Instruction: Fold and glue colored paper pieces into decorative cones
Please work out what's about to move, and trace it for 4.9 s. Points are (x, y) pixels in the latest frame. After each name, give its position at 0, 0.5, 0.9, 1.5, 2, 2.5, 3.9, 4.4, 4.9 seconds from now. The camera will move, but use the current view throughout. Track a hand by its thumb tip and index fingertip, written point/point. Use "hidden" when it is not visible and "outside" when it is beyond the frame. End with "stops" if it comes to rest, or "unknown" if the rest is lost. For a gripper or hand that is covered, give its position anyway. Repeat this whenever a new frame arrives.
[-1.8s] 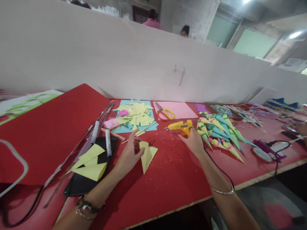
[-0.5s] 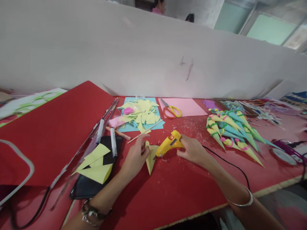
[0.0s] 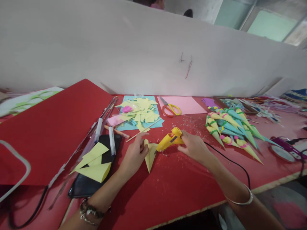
yellow hot glue gun: (171, 139) (173, 135) (178, 129) (190, 122) stops
yellow paper cone: (151, 155) (151, 154) (151, 154) (156, 144) (160, 146) (161, 156) (166, 144) (165, 144) (164, 146)
left hand: (146, 146)/(150, 136) (147, 145)/(149, 137) (147, 145)/(150, 137) (147, 141)/(146, 130) (152, 143)/(148, 129) (159, 150)/(154, 132) (162, 148)/(162, 155) (162, 148)/(162, 154) (158, 144)/(156, 153)
right hand: (180, 144)/(177, 139) (182, 141)/(179, 135) (183, 135)/(183, 129) (191, 125)/(194, 121) (178, 135)/(177, 136) (166, 157)/(163, 150) (165, 149)/(163, 151) (169, 141)/(169, 145) (168, 145)/(170, 149)

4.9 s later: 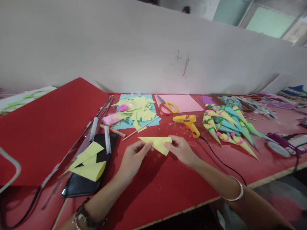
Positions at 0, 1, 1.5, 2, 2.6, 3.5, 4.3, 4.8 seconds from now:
yellow paper cone: (159, 144) (160, 146) (160, 146) (160, 146) (160, 147) (161, 151) (160, 167) (164, 164)
left hand: (153, 143)/(152, 151) (145, 140)/(144, 145) (144, 140)/(143, 143) (142, 139)/(141, 142) (142, 139)/(137, 144) (160, 153)/(160, 156) (158, 155)/(156, 168) (161, 155)/(160, 168)
right hand: (163, 143)/(165, 147) (163, 149)/(170, 152) (164, 150)/(170, 153) (165, 149)/(171, 153) (164, 149)/(170, 152) (160, 153)/(161, 151) (164, 143)/(159, 148) (165, 143)/(169, 156)

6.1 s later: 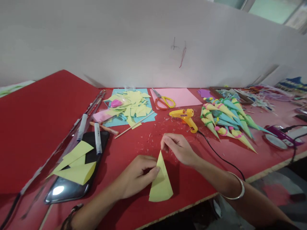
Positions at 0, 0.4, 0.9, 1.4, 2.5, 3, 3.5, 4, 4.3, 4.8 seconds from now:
yellow paper cone: (161, 181) (161, 166) (158, 164) (155, 177) (153, 173) (154, 153) (142, 140) (148, 144) (148, 144) (141, 141)
left hand: (160, 167)/(147, 178) (157, 157)/(153, 170) (156, 154)/(154, 165) (156, 161)/(146, 171) (157, 156)/(150, 167) (157, 156)/(150, 163) (146, 142)/(145, 141) (153, 149)/(152, 154) (149, 146)/(146, 153) (138, 137)/(133, 153)
right hand: (163, 138)/(162, 148) (161, 141)/(162, 144) (159, 145)/(161, 146) (155, 158)/(154, 156) (158, 147)/(162, 157) (164, 137)/(168, 147) (163, 147)/(165, 152) (153, 154)/(160, 160) (152, 160)/(156, 162) (155, 153)/(158, 159)

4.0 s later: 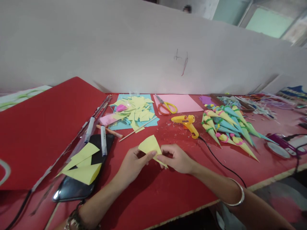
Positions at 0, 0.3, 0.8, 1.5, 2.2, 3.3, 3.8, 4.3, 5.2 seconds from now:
yellow hot glue gun: (186, 121) (186, 121) (186, 121) (185, 120) (196, 116) (197, 120) stops
yellow paper cone: (152, 148) (151, 147) (145, 144) (135, 144) (137, 142) (134, 140) (134, 138) (136, 140) (137, 138)
scissors with red and yellow handles: (165, 105) (165, 105) (165, 105) (165, 105) (165, 105) (162, 103) (160, 103) (159, 103) (151, 125)
left hand: (156, 152)/(154, 157) (152, 149)/(150, 156) (142, 141)/(137, 155) (137, 137)/(139, 145) (146, 141)/(140, 148) (145, 142)/(140, 141) (143, 142)/(140, 135) (144, 142)/(142, 136) (145, 144)/(142, 132)
right hand: (156, 157)/(162, 164) (155, 163)/(158, 165) (157, 156)/(161, 163) (190, 118)/(193, 110) (194, 122)/(195, 120) (171, 113)/(166, 105) (160, 110)/(163, 108) (156, 108)/(158, 106) (167, 156)/(156, 145)

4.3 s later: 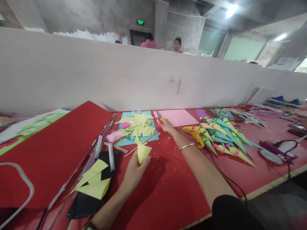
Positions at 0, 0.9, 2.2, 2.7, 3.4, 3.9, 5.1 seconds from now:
yellow paper cone: (142, 153) (143, 152) hidden (128, 112) (130, 119) (138, 120) (135, 127)
scissors with red and yellow handles: (161, 119) (156, 140) (176, 144) (175, 145) (174, 144) (174, 141) (167, 148)
right hand: (158, 123)/(160, 121) (171, 165)/(161, 157) (168, 157)/(168, 152) (167, 158)/(166, 153) (167, 156)/(166, 152) (168, 150)/(169, 148) (165, 162)/(168, 152)

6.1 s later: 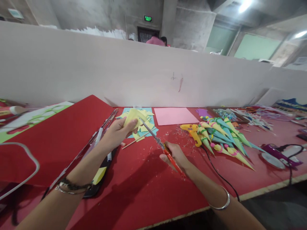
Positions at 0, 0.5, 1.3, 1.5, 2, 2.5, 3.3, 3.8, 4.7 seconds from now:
yellow paper cone: (132, 119) (135, 121) (135, 123) (135, 124) (135, 124) (136, 129) (130, 119) (132, 128) (136, 146)
left hand: (138, 121)/(134, 132) (139, 123)/(134, 134) (139, 123)/(135, 137) (138, 123)/(135, 138) (138, 123)/(135, 138) (142, 128)/(137, 140) (134, 111)/(134, 118) unknown

